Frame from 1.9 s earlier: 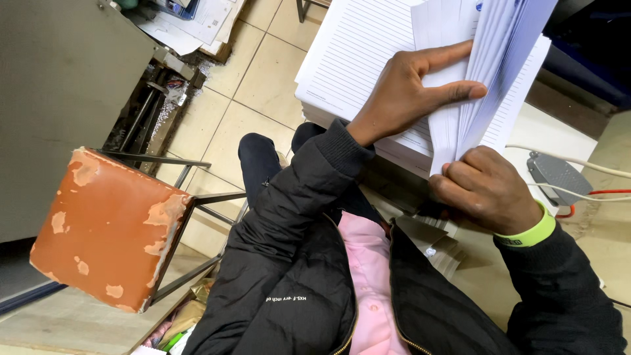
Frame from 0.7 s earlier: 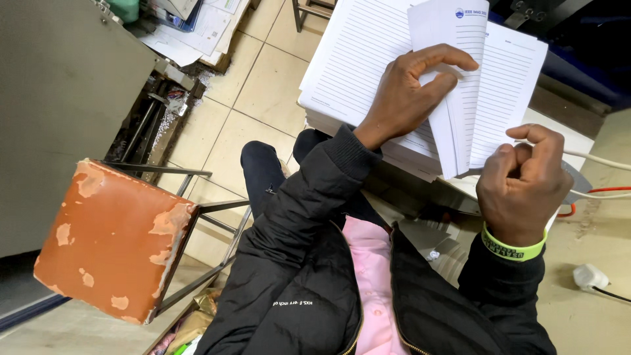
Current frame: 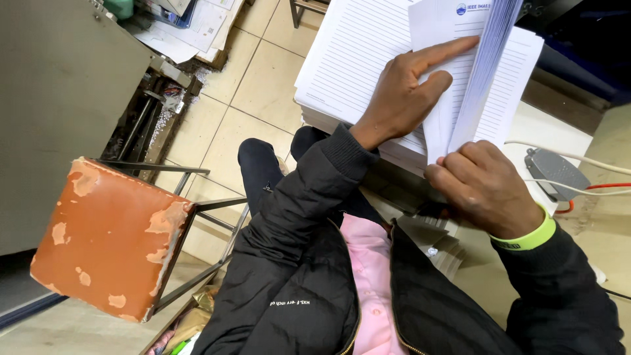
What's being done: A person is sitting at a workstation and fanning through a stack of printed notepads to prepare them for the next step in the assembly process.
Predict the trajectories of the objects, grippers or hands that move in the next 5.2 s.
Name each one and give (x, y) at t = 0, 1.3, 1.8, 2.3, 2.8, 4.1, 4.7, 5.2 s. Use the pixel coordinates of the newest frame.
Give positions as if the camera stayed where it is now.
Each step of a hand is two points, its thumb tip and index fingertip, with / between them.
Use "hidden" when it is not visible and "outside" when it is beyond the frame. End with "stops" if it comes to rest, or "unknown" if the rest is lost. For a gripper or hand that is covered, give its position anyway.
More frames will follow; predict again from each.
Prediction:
batch of lined printed sheets: (456, 79) (453, 74) (453, 77) (452, 72) (454, 71) (461, 78) (474, 71) (467, 72)
left hand: (445, 74)/(477, 38) (475, 87)/(473, 34) (463, 78)/(479, 45) (479, 91)/(473, 29) (473, 87)/(471, 30) (440, 69)/(476, 61) (496, 78)/(487, 33) (480, 84)/(478, 31)
right hand: (436, 167)/(436, 171) (451, 164)/(448, 176) (444, 167)/(444, 178) (439, 181)/(439, 180) (446, 167)/(444, 179) (459, 152)/(452, 163) (452, 167)/(440, 166) (448, 168)/(438, 167)

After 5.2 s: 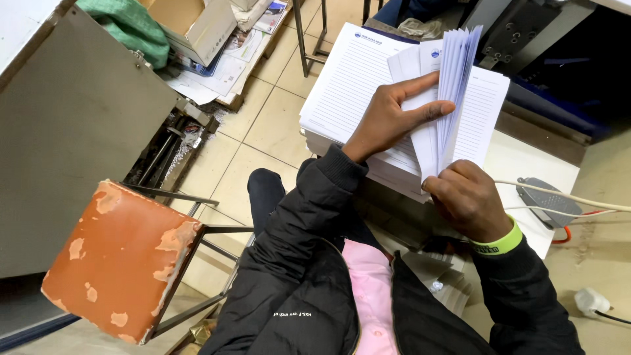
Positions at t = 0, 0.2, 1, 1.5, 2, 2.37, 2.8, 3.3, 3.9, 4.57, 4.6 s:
batch of lined printed sheets: (441, 101) (438, 98) (433, 99) (430, 100) (429, 101) (429, 99) (429, 99) (429, 100) (429, 100) (425, 105) (424, 106)
left hand: (450, 108)/(447, 70) (448, 106)/(445, 69) (448, 117)/(437, 57) (440, 114)/(431, 60) (440, 113)/(431, 59) (440, 109)/(423, 40) (449, 113)/(443, 71) (444, 114)/(442, 70) (444, 112)/(442, 71) (426, 97)/(424, 43) (426, 97)/(429, 55)
right hand: (433, 184)/(424, 183) (432, 183)/(425, 184) (423, 184)/(422, 188) (428, 183)/(426, 187) (428, 182)/(426, 187) (427, 182)/(425, 187) (423, 178)/(423, 187) (426, 180)/(428, 188) (427, 181)/(427, 188) (475, 172)/(488, 157) (473, 173)/(486, 158)

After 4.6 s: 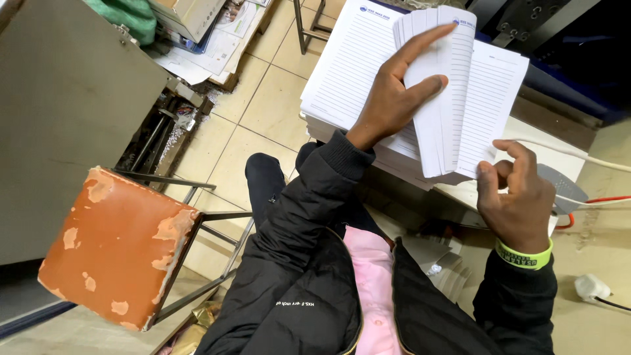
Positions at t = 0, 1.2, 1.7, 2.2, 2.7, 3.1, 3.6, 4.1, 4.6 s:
batch of lined printed sheets: (440, 91) (450, 85) (447, 82) stops
left hand: (443, 81)/(449, 32) (440, 86)/(463, 69) (472, 94)/(464, 52) (464, 94)/(461, 50) (461, 93)/(457, 49) (446, 85)/(465, 53) (459, 102)/(456, 46) (457, 100)/(452, 45) (458, 86)/(462, 56)
right hand: (487, 162)/(502, 146) (431, 159)/(430, 172) (431, 167)/(434, 180) stops

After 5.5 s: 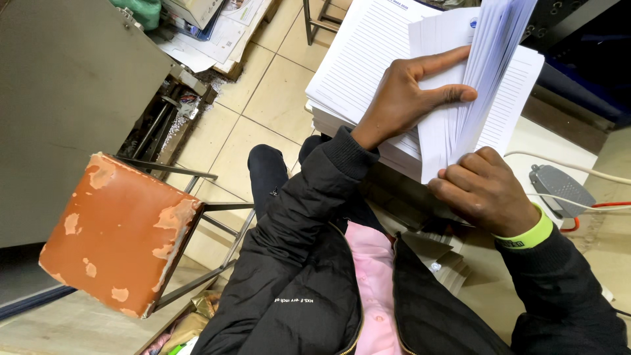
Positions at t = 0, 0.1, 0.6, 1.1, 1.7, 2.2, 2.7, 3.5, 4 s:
batch of lined printed sheets: (457, 79) (456, 78) (457, 78) (453, 74) (441, 81) (498, 66) (513, 51) (492, 52) (495, 54)
left hand: (472, 97)/(471, 48) (472, 96)/(470, 47) (468, 92)/(469, 46) (473, 85)/outside (471, 70)/(430, 9) outside (430, 19)/outside (405, 40)/outside (398, 36)/(387, 13)
right hand: (439, 171)/(440, 184) (438, 171)/(439, 184) (441, 169)/(442, 184) (622, 80)/(623, 49) (525, 75)/(518, 49) outside outside (602, 70)/outside (611, 57)/outside

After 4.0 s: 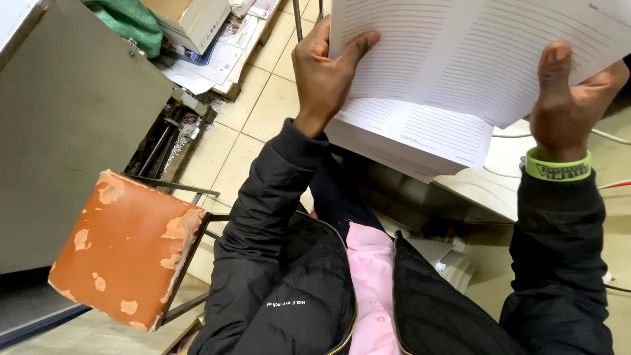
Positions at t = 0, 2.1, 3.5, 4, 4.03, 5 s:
batch of lined printed sheets: (461, 47) (473, 47) (474, 34) (486, 22) (485, 34) (478, 44)
left hand: (377, 37)/(366, 19) (381, 52)/(366, 32) (387, 50)/(365, 14) (384, 30)/(373, 15) (384, 36)/(366, 10) (382, 60)/(365, 35)

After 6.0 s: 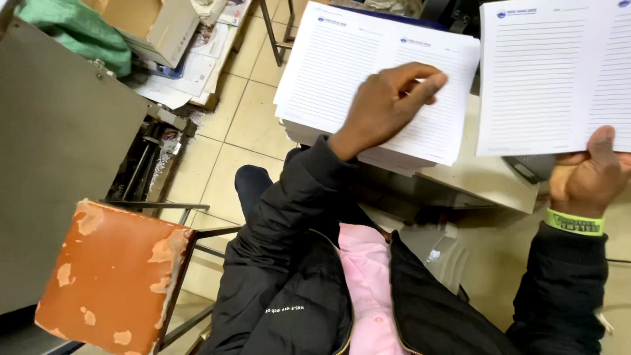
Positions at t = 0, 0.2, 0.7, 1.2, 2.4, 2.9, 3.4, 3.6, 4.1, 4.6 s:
batch of lined printed sheets: (588, 77) (570, 85) (532, 101) (514, 112) (494, 109) stops
small grey corded device: (532, 166) (532, 166) (532, 166) (532, 166) (527, 171) (473, 215) (482, 271) (464, 277) (468, 290) (468, 284)
left hand: (443, 80)/(444, 70) (410, 82)/(409, 85) (410, 88)/(411, 92) (409, 88)/(410, 93) (407, 92)/(408, 95) stops
right hand: (607, 125)/(602, 124) (577, 134)/(584, 143) (522, 137)/(532, 140) (509, 140)/(509, 148) (511, 181)/(524, 168) (465, 234)/(471, 205) (469, 269)/(482, 259) (455, 275)/(471, 271) (453, 286)/(469, 275) (448, 269)/(467, 262)

